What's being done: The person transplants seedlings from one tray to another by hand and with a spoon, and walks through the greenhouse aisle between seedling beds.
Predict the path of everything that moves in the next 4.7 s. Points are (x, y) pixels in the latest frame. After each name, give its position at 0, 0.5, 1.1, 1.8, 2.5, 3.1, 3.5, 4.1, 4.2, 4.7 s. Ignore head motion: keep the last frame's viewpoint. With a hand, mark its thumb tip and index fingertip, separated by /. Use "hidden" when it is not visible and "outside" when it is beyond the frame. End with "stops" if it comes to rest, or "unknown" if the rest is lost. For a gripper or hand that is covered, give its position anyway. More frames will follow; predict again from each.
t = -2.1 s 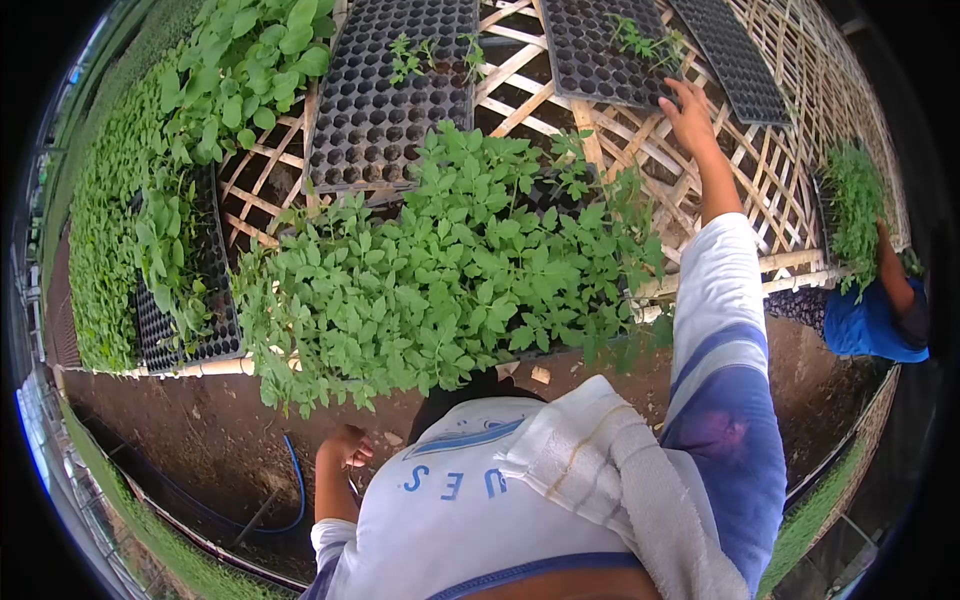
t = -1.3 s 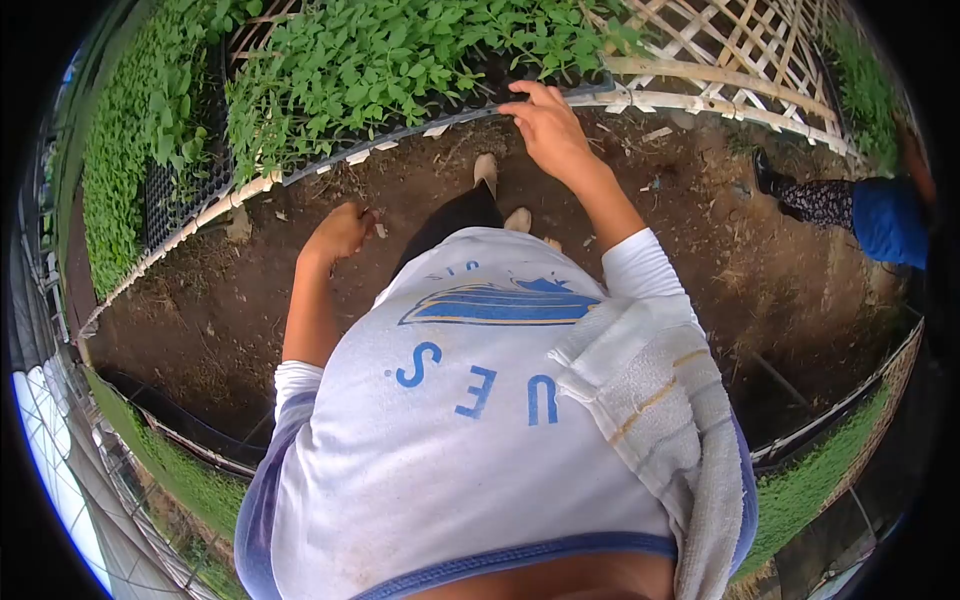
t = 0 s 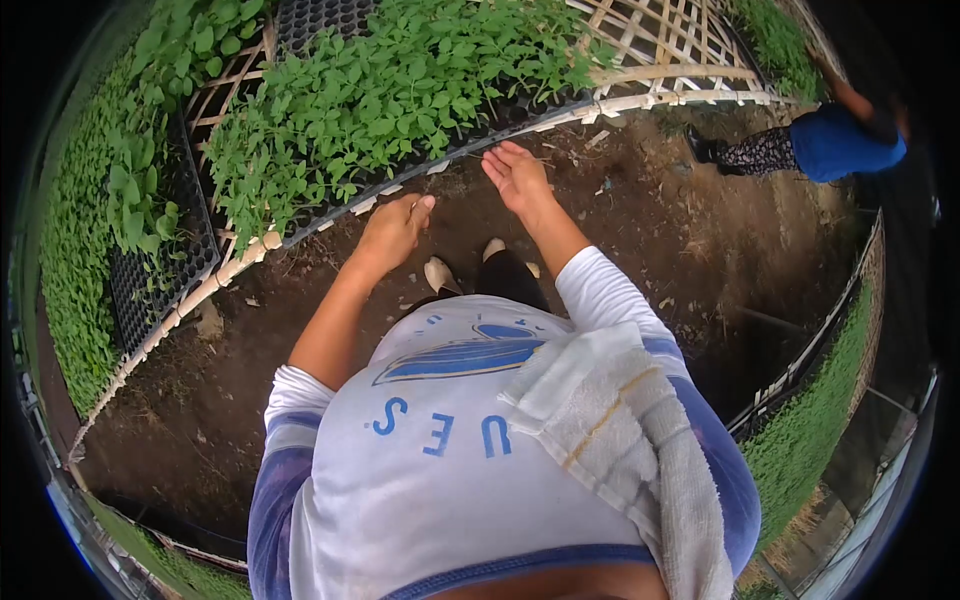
metal spoon: hidden hidden hidden hidden hidden hidden hidden (362, 290) (380, 279) (400, 245)
black tray full of leafy seedlings: (398, 105) (398, 105) (398, 105) (398, 105) (398, 105) (398, 105) (398, 105) (380, 101) (377, 94) (393, 105)
small seedling with soil plug: hidden hidden (466, 97) outside outside outside hidden hidden hidden hidden
left hand: (432, 200)/(419, 227) (472, 110)/(472, 90) (473, 95)/(471, 99) outside outside outside unknown
right hand: (498, 148)/(501, 142) (483, 127)/(494, 128) (486, 131)/(497, 127) (616, 140)/(616, 138) (635, 122)/(633, 120) (635, 123)/(632, 119) unknown

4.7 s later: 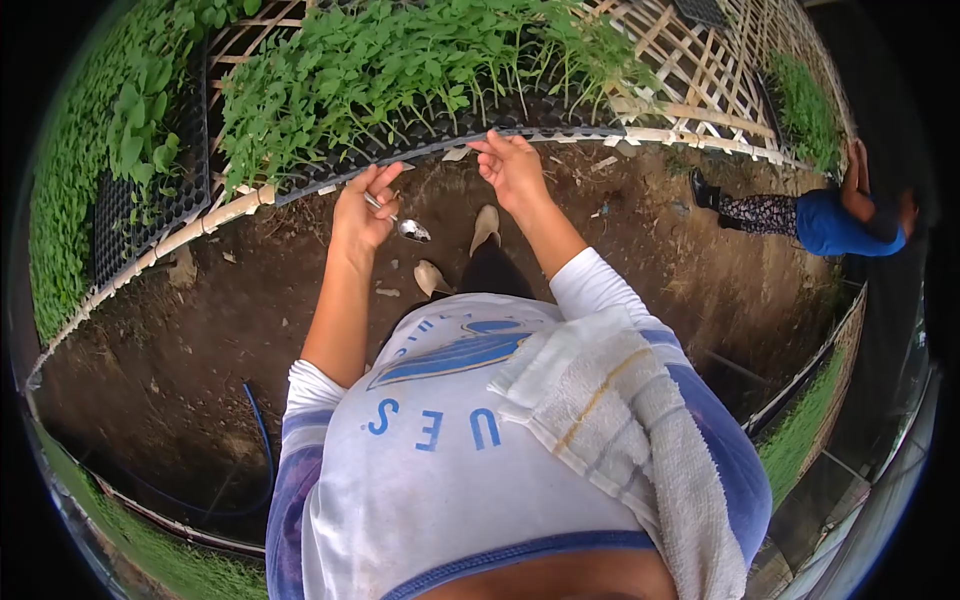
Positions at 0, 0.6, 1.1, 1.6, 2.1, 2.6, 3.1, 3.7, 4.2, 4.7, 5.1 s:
metal spoon: (403, 225) (403, 248) (387, 230) (387, 213) hidden hidden hidden (339, 198) hidden hidden hidden
black tray full of leafy seedlings: (427, 82) (431, 92) (431, 92) (420, 87) (419, 89) (419, 91) (421, 92) (421, 85) (482, 89) stops
small seedling with soil plug: hidden hidden hidden hidden hidden hidden (400, 124) (384, 124) outside outside outside
left hand: (368, 164)/(381, 167) (379, 188)/(389, 188) (347, 176)/(355, 177) (337, 156)/(352, 159) (394, 139)/(387, 128) (405, 142)/(402, 133) (402, 134)/(399, 129) (381, 128)/(383, 127) outside outside outside
right hand: (493, 130)/(497, 140) (534, 177)/(539, 167) (516, 151)/(516, 144) (453, 137)/(441, 147) (430, 139)/(431, 140) (429, 141)/(431, 143) (430, 140)/(427, 142) (439, 150)/(434, 151) (573, 183)/(568, 177) (621, 207)/(620, 203) (618, 202)/(616, 200)

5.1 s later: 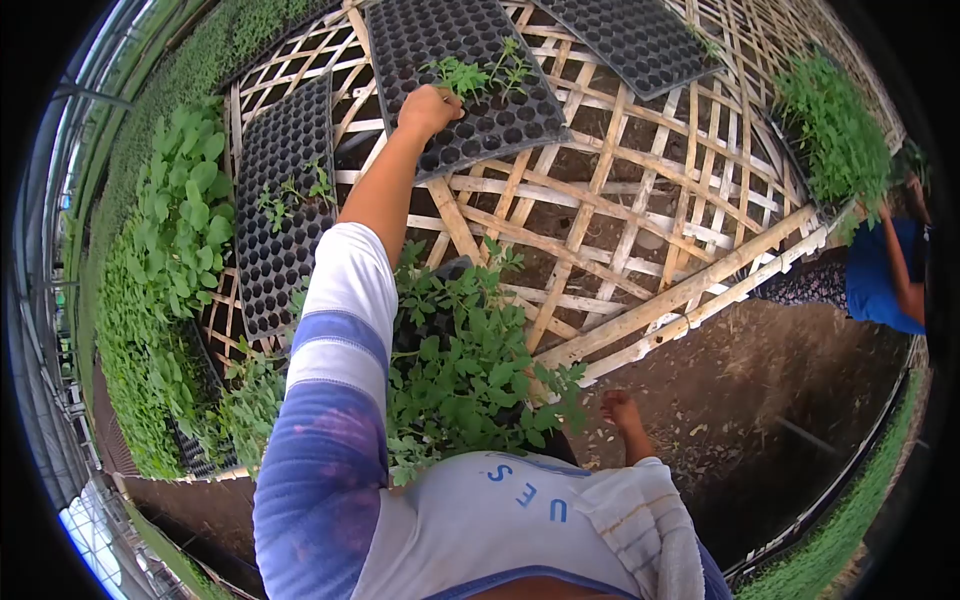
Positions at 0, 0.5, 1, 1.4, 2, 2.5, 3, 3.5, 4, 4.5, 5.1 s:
metal spoon: hidden hidden hidden (324, 551) (339, 518) (341, 518) (349, 514) (359, 510) (374, 547) (385, 539) (373, 521)
black tray full of leafy seedlings: (420, 375) (420, 375) (420, 375) (345, 374) (353, 380) (347, 381) (357, 377) (364, 382) stops
small seedling with soil plug: (453, 76) (422, 106) hidden hidden hidden hidden hidden hidden hidden hidden hidden
left hand: (459, 117)/(454, 111) (343, 125)/(350, 121) (216, 539)/(220, 530) (319, 532)/(324, 525) (292, 492)/(308, 489) (294, 493)/(307, 491) (303, 488)/(316, 489) (315, 485)/(327, 486) (379, 530)/(386, 524) (393, 516)/(400, 510) (349, 492)/(356, 489)
right hand: (605, 400)/(605, 394) (575, 413)/(574, 406) (375, 493)/(369, 485) (346, 491)/(344, 484) (363, 485)/(369, 475) (355, 486)/(353, 462) (360, 484)/(352, 458) (374, 501)/(374, 490) (402, 461)/(405, 437) (421, 486)/(400, 481) (368, 517)/(358, 506)

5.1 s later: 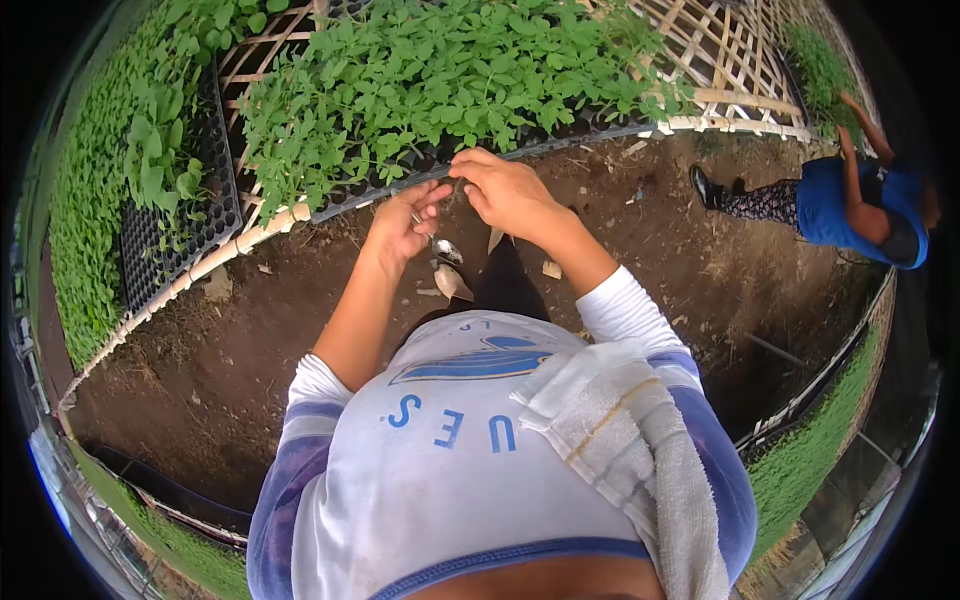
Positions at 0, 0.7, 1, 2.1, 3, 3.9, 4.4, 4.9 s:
metal spoon: (441, 246) hidden hidden hidden hidden hidden (416, 74) (418, 120)
small seedling with soil plug: hidden hidden hidden hidden hidden hidden (442, 81) (448, 124)
left hand: (424, 185)/(433, 185) (430, 128)/(438, 109) (433, 120)/(435, 104) (453, 103)/(450, 100) (435, 73)/(432, 71) (450, 79)/(446, 82) (429, 68)/(426, 73) (408, 92)/(408, 98)
right hand: (477, 184)/(468, 164) (483, 138)/(464, 107) (494, 142)/(482, 110) (503, 139)/(490, 114) (482, 147)/(463, 120) (483, 146)/(467, 125) (485, 148)/(462, 114) (498, 155)/(481, 132)

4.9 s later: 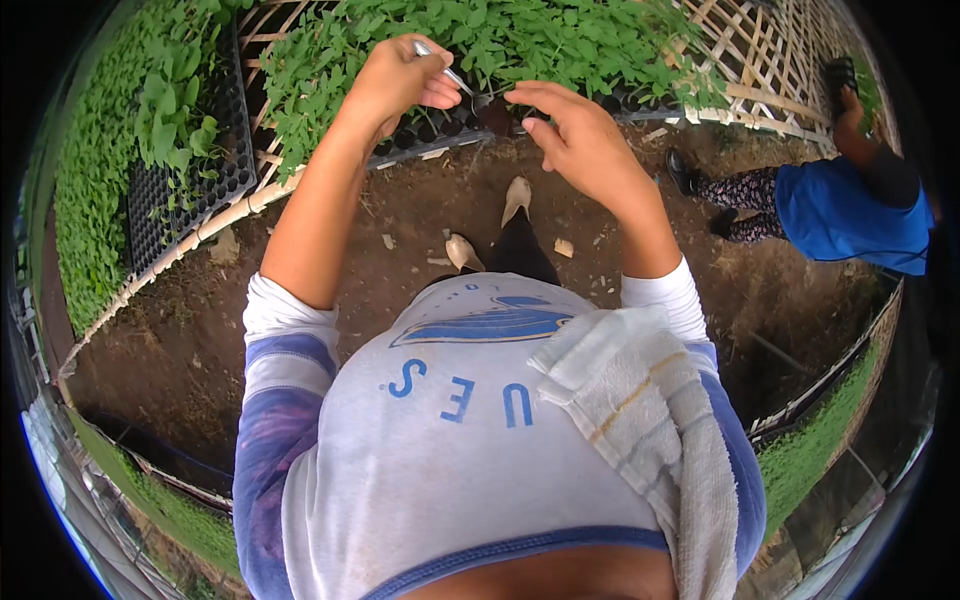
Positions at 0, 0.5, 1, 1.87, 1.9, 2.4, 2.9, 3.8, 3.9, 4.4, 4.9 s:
metal spoon: (456, 81) outside outside outside outside outside hidden hidden hidden hidden (464, 54)
small seedling with soil plug: (486, 87) outside outside outside outside outside hidden hidden hidden hidden hidden
left hand: (449, 52)/(447, 59) outside outside outside outside outside unknown
right hand: (538, 121)/(521, 97) (725, 87)/(717, 64) outside outside outside outside outside (549, 91)/(552, 66) (553, 94)/(556, 71) (574, 98)/(577, 77) (578, 95)/(578, 78)

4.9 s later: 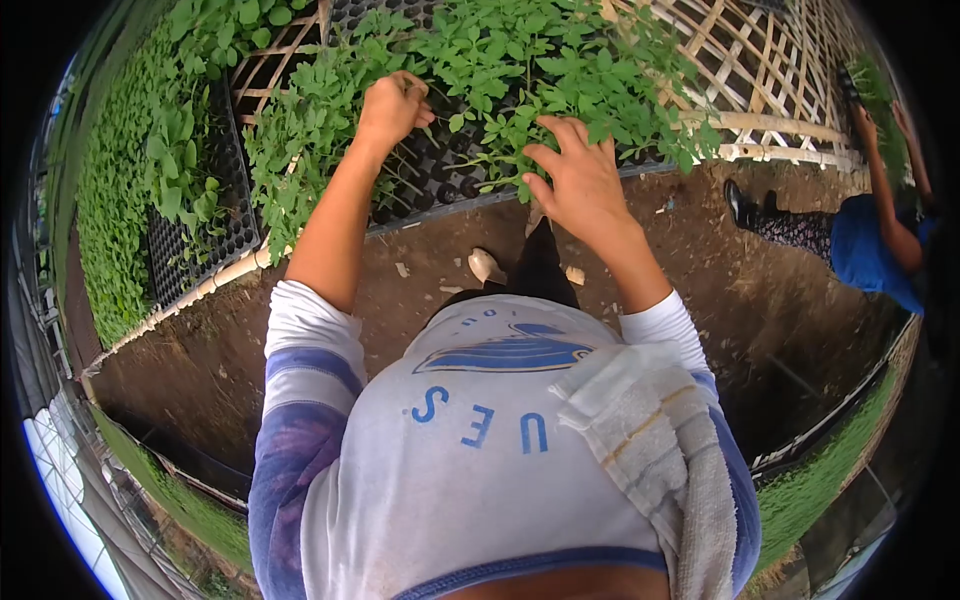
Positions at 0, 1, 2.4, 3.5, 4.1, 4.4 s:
metal spoon: (426, 127) (342, 178) hidden (284, 238) (278, 253) (275, 262)
left hand: (423, 92)/(423, 91) (309, 179)/(313, 173) (419, 134)/(416, 128) (253, 257)/(257, 245) unknown
right hand: (536, 177)/(536, 155) (413, 180)/(403, 161) (433, 145)/(440, 131) (441, 139)/(442, 133) (438, 132)/(448, 125) (446, 142)/(445, 122)

